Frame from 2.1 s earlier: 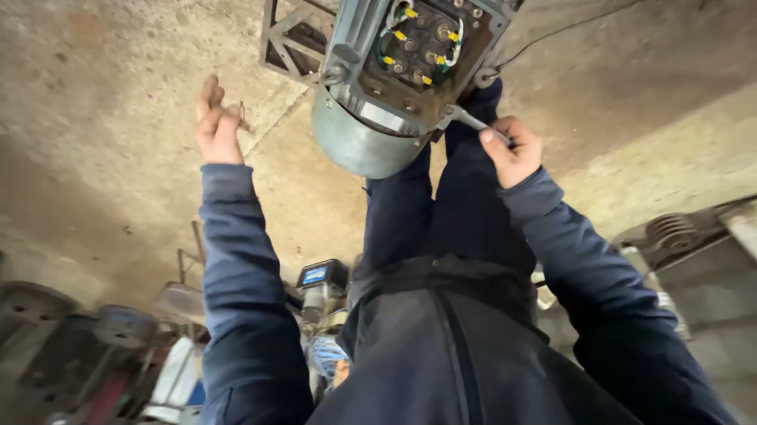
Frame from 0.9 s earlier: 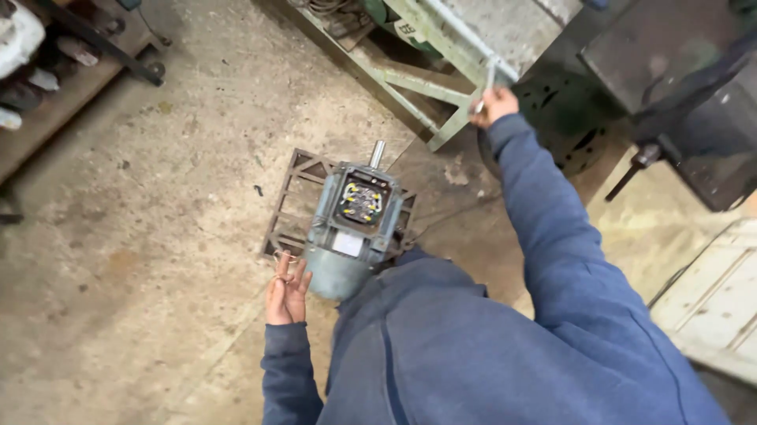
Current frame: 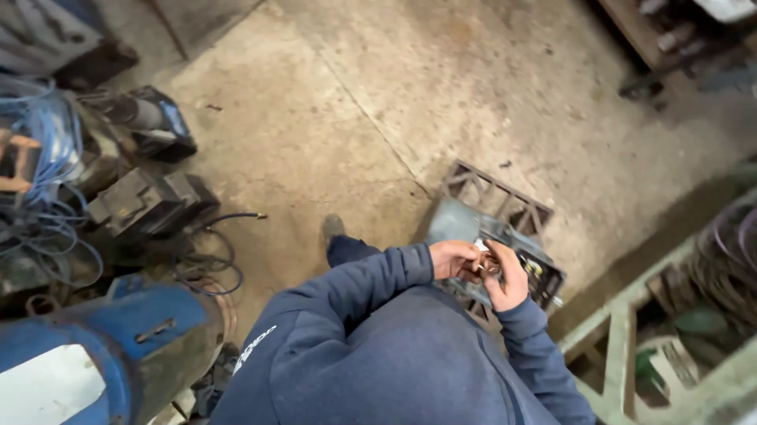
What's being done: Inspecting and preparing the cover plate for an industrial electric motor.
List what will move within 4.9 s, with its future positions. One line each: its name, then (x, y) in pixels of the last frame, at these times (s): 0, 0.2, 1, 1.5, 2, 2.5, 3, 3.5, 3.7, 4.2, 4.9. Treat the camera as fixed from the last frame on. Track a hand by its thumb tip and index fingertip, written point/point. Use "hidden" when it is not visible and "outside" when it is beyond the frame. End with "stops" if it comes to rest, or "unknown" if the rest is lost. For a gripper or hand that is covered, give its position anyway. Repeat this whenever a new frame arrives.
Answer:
small copper wire scraps: (478, 264) (393, 217) (292, 15) outside outside outside outside outside outside outside outside
left hand: (475, 254)/(476, 267) (395, 201)/(389, 213) (294, 27)/(285, 31) outside outside outside outside outside outside outside outside
right hand: (487, 273)/(494, 242) (405, 222)/(408, 198) (301, 16)/(298, 0) outside outside outside outside outside outside outside outside

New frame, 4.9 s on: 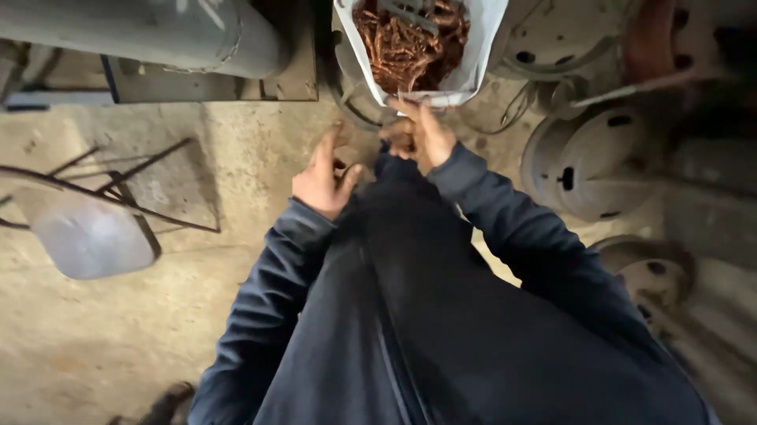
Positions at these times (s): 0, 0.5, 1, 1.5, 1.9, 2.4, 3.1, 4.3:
left hand: (362, 169)/(339, 127) (325, 241)/(318, 233) (323, 335)/(322, 330) (301, 372)/(303, 367) (211, 390)/(219, 386) (162, 404)/(171, 397) outside outside
right hand: (420, 101)/(394, 116) (323, 227)/(323, 233) (266, 300)/(265, 287) (267, 242)/(265, 226) (156, 312)/(153, 303) (86, 327)/(91, 312) outside outside

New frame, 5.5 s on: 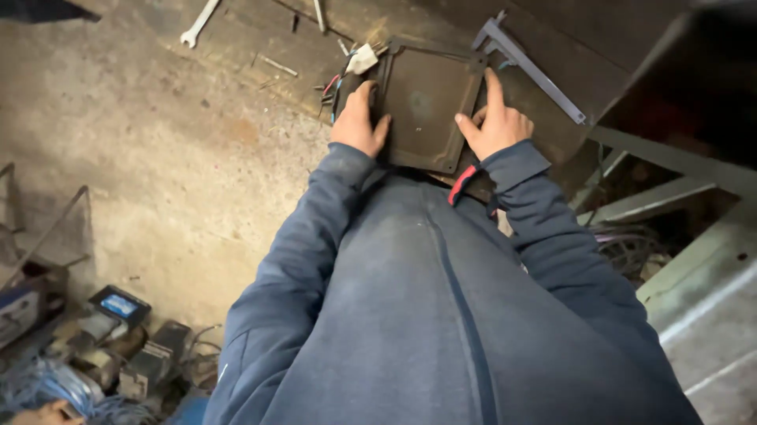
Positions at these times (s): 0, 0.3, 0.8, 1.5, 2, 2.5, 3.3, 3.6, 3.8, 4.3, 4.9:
left hand: (387, 117)/(369, 81) (384, 107)/(376, 75) (382, 108)/(372, 73) (380, 103)/(371, 67) (378, 104)/(370, 69) (380, 103)/(371, 71) (339, 155)/(340, 138) (356, 158)/(355, 144) (351, 155)/(351, 139) (372, 137)/(363, 104) (381, 129)/(372, 92)
right hand: (461, 120)/(493, 67) (462, 122)/(499, 67) (459, 120)/(498, 66) (421, 59)/(419, 36) (419, 59)/(418, 41) (418, 59)/(419, 43) (489, 141)/(492, 123) (460, 174)/(472, 154) (456, 193)/(465, 168) (463, 155)/(472, 146) (446, 141)/(472, 108)

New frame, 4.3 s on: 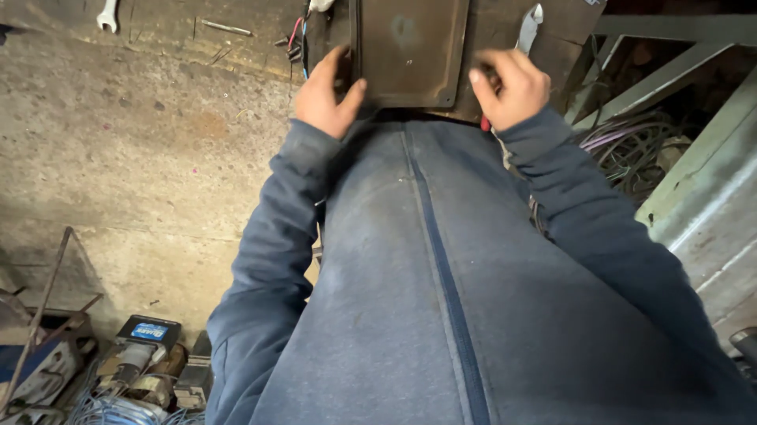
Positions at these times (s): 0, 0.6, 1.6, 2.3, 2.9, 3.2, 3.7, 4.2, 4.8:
rectangular metal cover plate: (408, 42) (410, 43) (407, 45) (417, 59) (414, 124) (414, 198) (422, 307) (431, 377) outside
thin rectangular gasket: (408, 42) (410, 43) (407, 45) (417, 59) (414, 124) (414, 198) (422, 307) (431, 377) outside
left hand: (361, 83)/(341, 44) (368, 70)/(346, 27) (346, 55)/(346, 38) (347, 68)/(355, 52) (369, 180)/(366, 160) (409, 254)/(398, 240) (443, 335)/(432, 325) (455, 397)/(447, 393) outside
right hand: (472, 75)/(480, 62) (446, 65)/(470, 15) (466, 35)/(461, 38) (482, 68)/(478, 62) (485, 87)/(469, 80) (451, 147)/(437, 144) (424, 281)/(413, 274) (424, 355)/(418, 351) (409, 424)/(404, 421)

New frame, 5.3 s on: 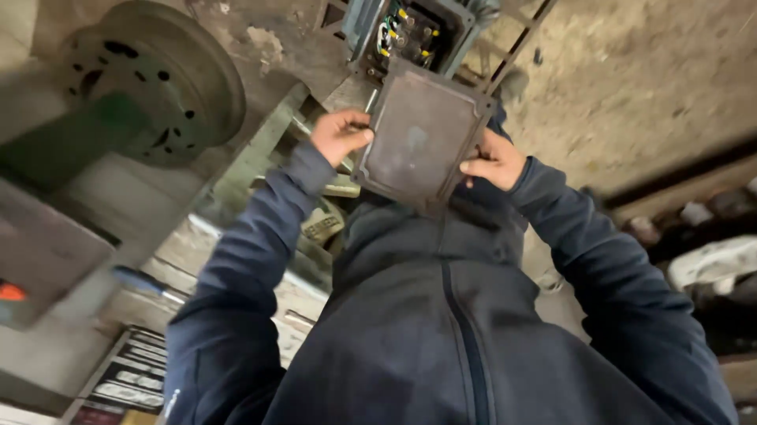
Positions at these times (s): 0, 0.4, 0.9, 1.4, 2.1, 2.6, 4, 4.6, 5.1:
rectangular metal cover plate: (420, 136) (425, 23) (410, 15) (409, 28) (408, 26) (401, 27) (415, 32) (430, 93) (420, 103)
thin rectangular gasket: (420, 136) hidden hidden hidden hidden hidden hidden (411, 55) (411, 72)
left hand: (368, 135)/(370, 124) (364, 13)/outside (346, 5)/(359, 2) (358, 26)/(364, 23) (356, 27)/(363, 23) (349, 32)/(353, 7) (372, 55)/(375, 44) (381, 129)/(381, 107) (375, 138)/(375, 117)
right hand: (463, 165)/(449, 131) (456, 84)/(462, 51) (454, 48)/(428, 36) (433, 73)/(411, 69) (423, 75)/(399, 73) (421, 70)/(399, 66) (441, 76)/(455, 50) (503, 70)/(455, 46) (476, 74)/(443, 76)

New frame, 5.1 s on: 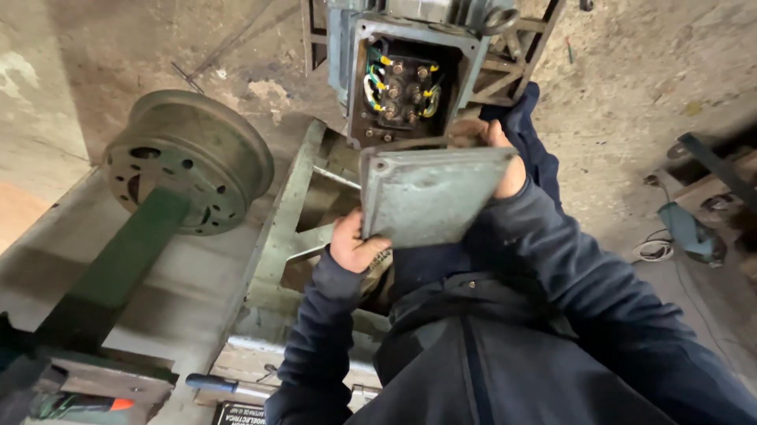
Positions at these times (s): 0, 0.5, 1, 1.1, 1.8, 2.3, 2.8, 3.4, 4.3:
rectangular metal cover plate: (431, 194) (420, 151) (474, 154) (496, 154) (512, 53) (513, 33) (534, 15) stops
thin rectangular gasket: (414, 146) (402, 108) (405, 102) (406, 97) (370, 115) (362, 128) (400, 110) (407, 120) (402, 83)
left hand: (389, 239)/(383, 211) (375, 192)/(369, 170) (346, 128)/(360, 136) (343, 123)/(358, 130) (325, 120)/(321, 111) (322, 131)/(318, 126) (337, 122)/(333, 111) (347, 140)/(342, 124) (353, 104)/(339, 81)
right hand: (500, 127)/(457, 132) (504, 120)/(472, 99) (571, 124)/(524, 102) (598, 126)/(543, 106) (568, 20)/(564, 15) (565, 8)/(570, 18) (474, 143)/(465, 133) (465, 135)/(463, 145) (452, 63)/(485, 19)

